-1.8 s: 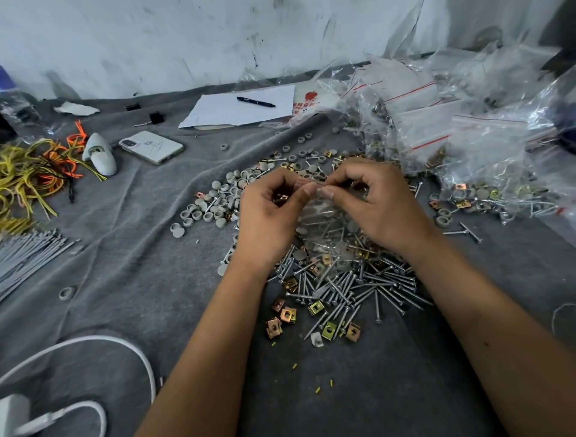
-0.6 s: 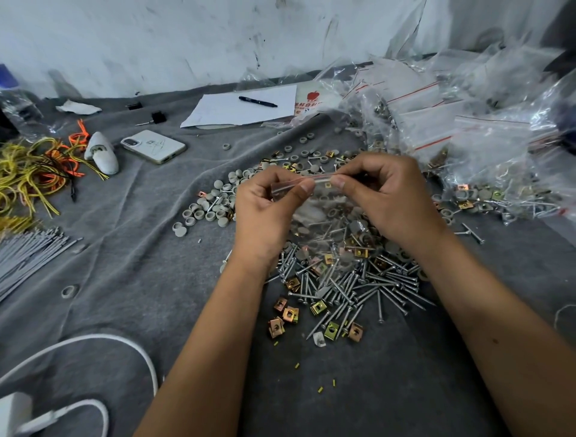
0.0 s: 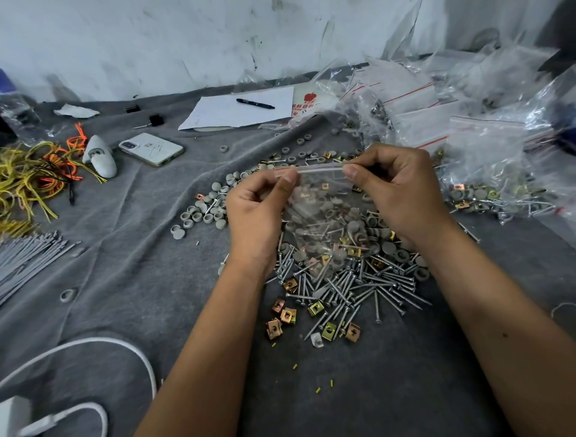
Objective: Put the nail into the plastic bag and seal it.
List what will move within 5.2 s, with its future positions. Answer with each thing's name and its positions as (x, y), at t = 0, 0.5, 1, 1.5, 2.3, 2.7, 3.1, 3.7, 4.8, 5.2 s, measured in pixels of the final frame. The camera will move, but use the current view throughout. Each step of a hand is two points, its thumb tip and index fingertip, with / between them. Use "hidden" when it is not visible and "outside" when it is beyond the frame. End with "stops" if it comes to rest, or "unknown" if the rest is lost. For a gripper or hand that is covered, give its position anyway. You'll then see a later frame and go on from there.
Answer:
clear zip bag of hardware: (322, 212) (328, 201) (406, 150) (540, 138) (482, 163) stops
clear zip bag with red stripe: hidden hidden hidden hidden outside outside (479, 170) (274, 190) (305, 187) (305, 174)
left hand: (294, 177)/(298, 177) (283, 171)/(296, 172) (374, 194)/(354, 154) (486, 204)/(485, 187) (572, 223)/outside outside (464, 155)/(450, 158) (251, 188)/(224, 187) (303, 203)/(304, 203) (290, 196)/(286, 192)
right hand: (343, 170)/(343, 169) (339, 170)/(337, 173) (406, 145)/(400, 154) (502, 151)/(544, 138) (570, 209)/outside outside (554, 123)/(514, 130) (315, 180)/(310, 193) (313, 201)/(319, 190) (344, 182)/(351, 176)

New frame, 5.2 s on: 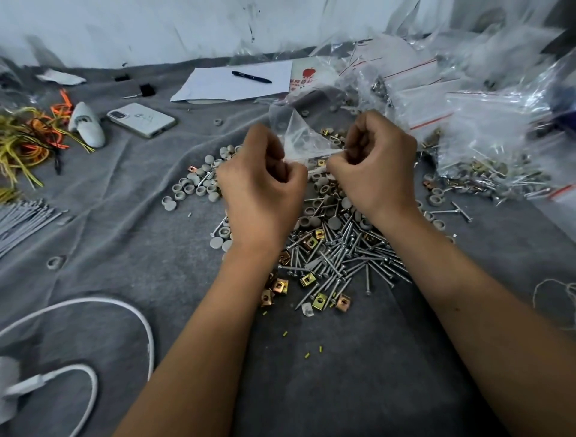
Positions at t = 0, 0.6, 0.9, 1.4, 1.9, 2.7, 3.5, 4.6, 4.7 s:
clear zip bag with red stripe: (301, 144) (290, 183) (291, 184) (308, 194) (298, 190) (287, 175) (299, 186) (307, 192) (307, 194)
left hand: (285, 166)/(281, 162) (275, 176)/(280, 178) (285, 194)/(295, 198) (301, 186)/(307, 191) (285, 177)/(289, 171) (269, 168)/(273, 165) (286, 172)/(290, 170) (292, 174)/(296, 174) (295, 173)/(297, 174)
right hand: (341, 156)/(348, 150) (336, 206)/(341, 191) (340, 195)/(343, 182) (308, 187)/(300, 176) (312, 187)/(308, 181) (305, 227)/(305, 212) (307, 188)/(312, 177) (304, 161)/(303, 158) (304, 166)/(303, 165)

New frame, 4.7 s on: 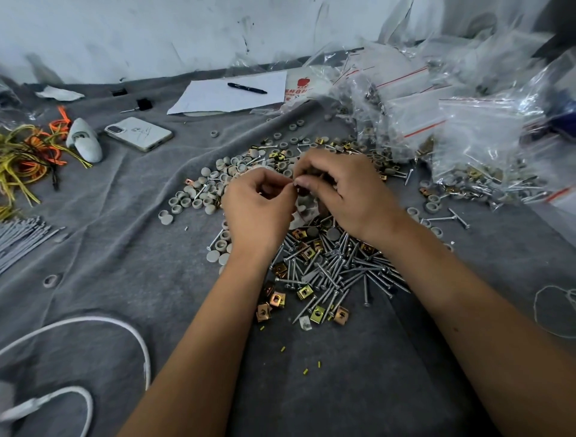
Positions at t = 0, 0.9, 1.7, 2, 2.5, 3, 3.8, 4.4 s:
clear zip bag with red stripe: (303, 205) (280, 189) (284, 188) (284, 188) (293, 198) (294, 191) (286, 187) (296, 193)
left hand: (291, 184)/(293, 186) (261, 181)/(263, 178) (266, 181)/(268, 180) (266, 182)/(270, 179) (283, 184)/(287, 181) (273, 181)/(276, 178) (268, 181)/(270, 178) (280, 182)/(285, 182)
right hand: (298, 178)/(297, 176) (305, 228)/(309, 218) (307, 240)/(298, 230) (302, 228)/(298, 215) (305, 195)/(304, 187) (312, 175)/(311, 167) (309, 203)/(317, 201) (305, 181)/(304, 173)

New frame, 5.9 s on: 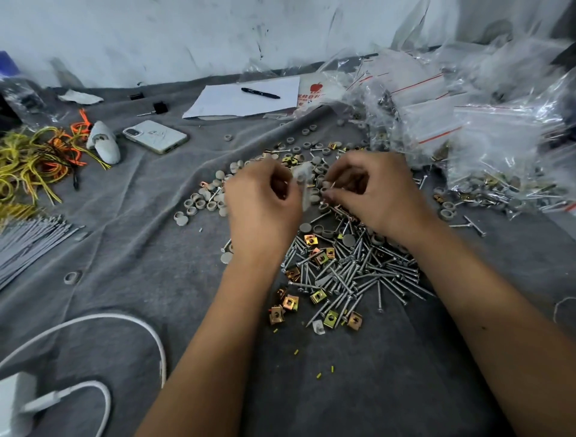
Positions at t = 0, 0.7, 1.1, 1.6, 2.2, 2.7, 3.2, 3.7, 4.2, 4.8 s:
clear zip bag with red stripe: (303, 182) (310, 193) (259, 169) (301, 189) (307, 198) (278, 172) (296, 183) (305, 193) (284, 178) (283, 177)
left hand: (289, 179)/(292, 182) (296, 179)/(301, 180) (241, 169)/(243, 168) (290, 182)/(292, 183) (298, 184)/(300, 187) (266, 174)/(269, 174) (282, 179)/(283, 180) (295, 181)/(296, 182) (269, 176)/(273, 174) (268, 177)/(273, 174)
right hand: (324, 196)/(326, 178) (320, 195)/(317, 181) (317, 219)/(312, 207) (325, 183)/(325, 181) (317, 194)/(311, 178) (304, 259)/(302, 246) (308, 215)/(306, 214) (320, 196)/(310, 180) (306, 235)/(301, 229) (292, 233)/(293, 230)

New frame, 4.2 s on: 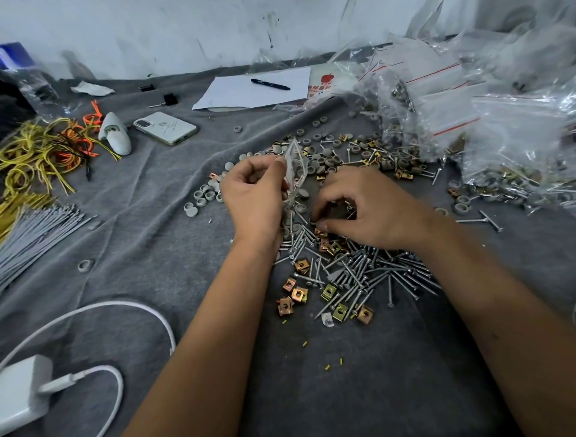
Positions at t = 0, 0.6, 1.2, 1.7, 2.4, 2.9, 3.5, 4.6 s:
clear zip bag with red stripe: (294, 169) (293, 169) (312, 177) (297, 172) (307, 175) (317, 186) (286, 167) (260, 175)
left hand: (279, 168)/(283, 165) (278, 168)/(283, 165) (305, 171)/(306, 173) (280, 168)/(284, 165) (292, 167)/(294, 169) (310, 175)/(311, 177) (273, 164)/(276, 163) (317, 182)/(317, 202)
right hand: (315, 228)/(311, 222) (301, 225)/(302, 222) (324, 193)/(323, 179) (319, 224)/(325, 215) (332, 172)/(332, 173) (330, 190)/(324, 173) (316, 241)/(318, 231) (331, 200)/(326, 188)

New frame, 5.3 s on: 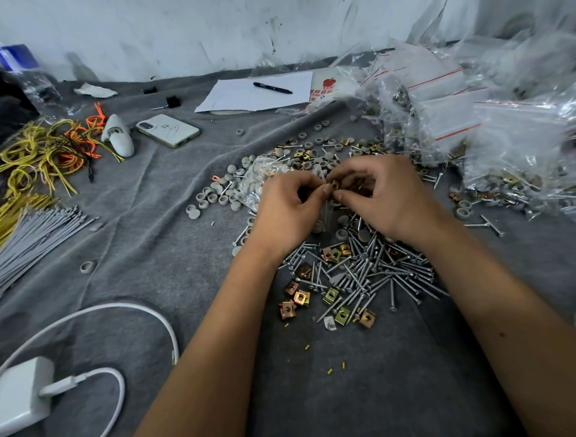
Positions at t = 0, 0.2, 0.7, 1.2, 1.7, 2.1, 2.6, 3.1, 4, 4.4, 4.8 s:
clear zip bag with red stripe: (265, 175) (264, 174) (263, 175) (265, 172) (264, 166) (260, 173) (313, 192) (309, 183) (318, 189) (310, 186) (315, 190)
left hand: (326, 186)/(328, 198) (324, 186)/(327, 196) (321, 186)/(322, 199) (317, 178)/(322, 194) (303, 174)/(309, 192) (312, 180)/(315, 198) (308, 188)/(315, 173) (294, 175)/(303, 157) (305, 185)/(316, 168) (299, 180)/(307, 162) (304, 182)/(314, 166)
right hand: (334, 194)/(327, 177) (333, 192)/(328, 175) (334, 194)/(323, 177) (330, 186)/(332, 175) (347, 167)/(354, 165) (337, 182)/(333, 175) (334, 180)/(325, 177) (343, 167)/(332, 165) (357, 156)/(355, 147) (354, 194)/(357, 190) (359, 184)/(360, 184)

